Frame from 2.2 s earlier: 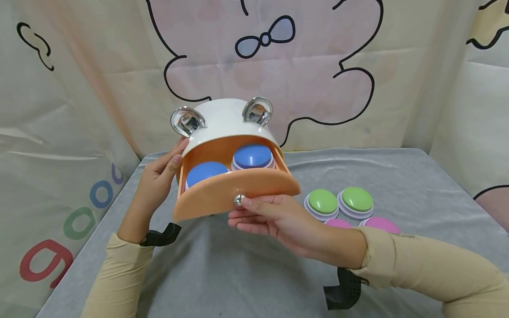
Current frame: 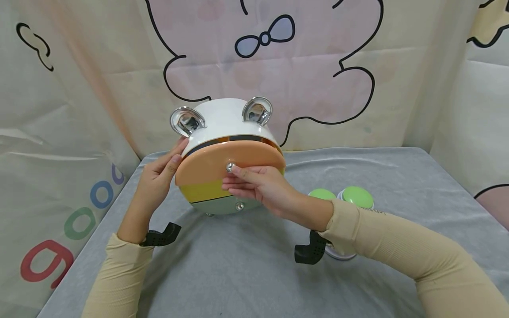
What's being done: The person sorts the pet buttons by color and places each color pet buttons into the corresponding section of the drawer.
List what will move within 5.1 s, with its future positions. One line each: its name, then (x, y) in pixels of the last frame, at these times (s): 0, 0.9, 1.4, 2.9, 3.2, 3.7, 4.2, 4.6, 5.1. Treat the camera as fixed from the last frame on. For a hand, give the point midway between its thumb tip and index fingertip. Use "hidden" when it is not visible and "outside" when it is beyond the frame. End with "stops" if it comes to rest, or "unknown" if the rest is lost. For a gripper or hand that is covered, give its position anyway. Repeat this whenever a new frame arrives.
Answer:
yellow drawer: (216, 190) (216, 190) (216, 190) (229, 182) (231, 185) (234, 190) (236, 198) (237, 202) (238, 207)
right hand: (231, 174) (231, 168) (230, 165) (236, 188) (237, 194) (240, 206) (240, 222) (242, 232) (243, 241)

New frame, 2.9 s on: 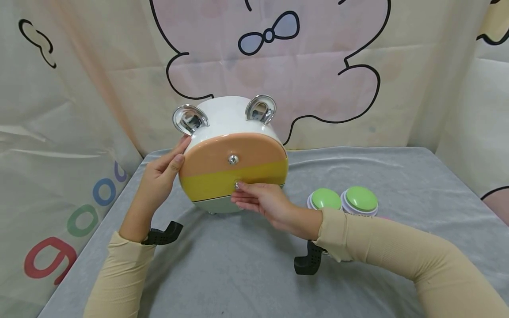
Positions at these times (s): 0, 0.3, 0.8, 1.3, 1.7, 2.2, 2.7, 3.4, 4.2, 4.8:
yellow drawer: (232, 182) (235, 184) (237, 189) (239, 198) (240, 202) (241, 207) (241, 208) (241, 211) stops
right hand: (239, 187) (240, 193) (243, 206) (243, 222) (245, 232) (246, 241) (246, 245) (248, 253) (250, 259) (265, 294)

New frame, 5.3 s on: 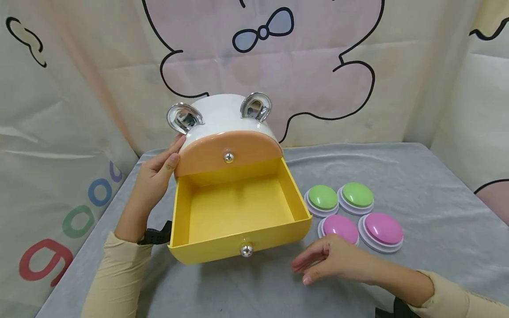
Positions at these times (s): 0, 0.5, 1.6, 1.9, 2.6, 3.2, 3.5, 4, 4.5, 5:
green pet button: (321, 200) (321, 200) (321, 200) (321, 200) (322, 199) (322, 199) (321, 199) (324, 188) (324, 164) (305, 155)
right hand: (302, 276) (330, 223) (332, 195) (331, 196) (328, 197) (326, 198) (326, 198) (330, 185) (331, 159) (315, 146)

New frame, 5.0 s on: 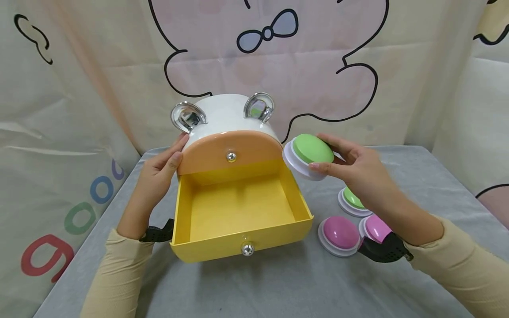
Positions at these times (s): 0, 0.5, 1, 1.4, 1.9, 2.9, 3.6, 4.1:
green pet button: (309, 155) (284, 160) (269, 175) (256, 179) (238, 193) (212, 208) (213, 218) (210, 220)
right hand: (318, 147) (292, 154) (277, 169) (260, 175) (239, 190) (212, 204) (213, 215) (215, 215)

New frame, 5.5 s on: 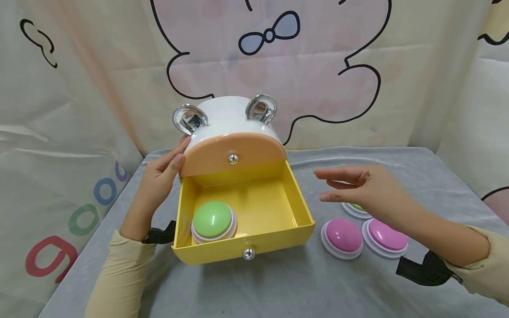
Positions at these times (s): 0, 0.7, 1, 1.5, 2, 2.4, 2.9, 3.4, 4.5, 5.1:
green pet button: (358, 207) (358, 207) (358, 207) (358, 207) (358, 207) (362, 202) (362, 202) (361, 202) (360, 197) (347, 191)
right hand: (322, 184) (356, 185) (366, 186) (373, 189) (372, 192) (369, 196) (368, 198) (369, 200) (366, 194) (353, 182)

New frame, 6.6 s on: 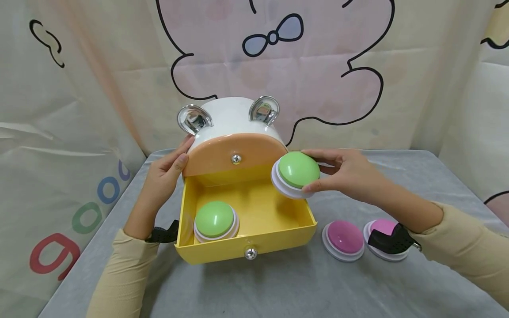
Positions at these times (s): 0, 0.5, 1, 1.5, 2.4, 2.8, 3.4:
green pet button: (297, 174) (277, 185) (269, 189) (261, 195) (257, 203) stops
right hand: (303, 171) (285, 181) (276, 187) (266, 194) (260, 202) (260, 202) (263, 198)

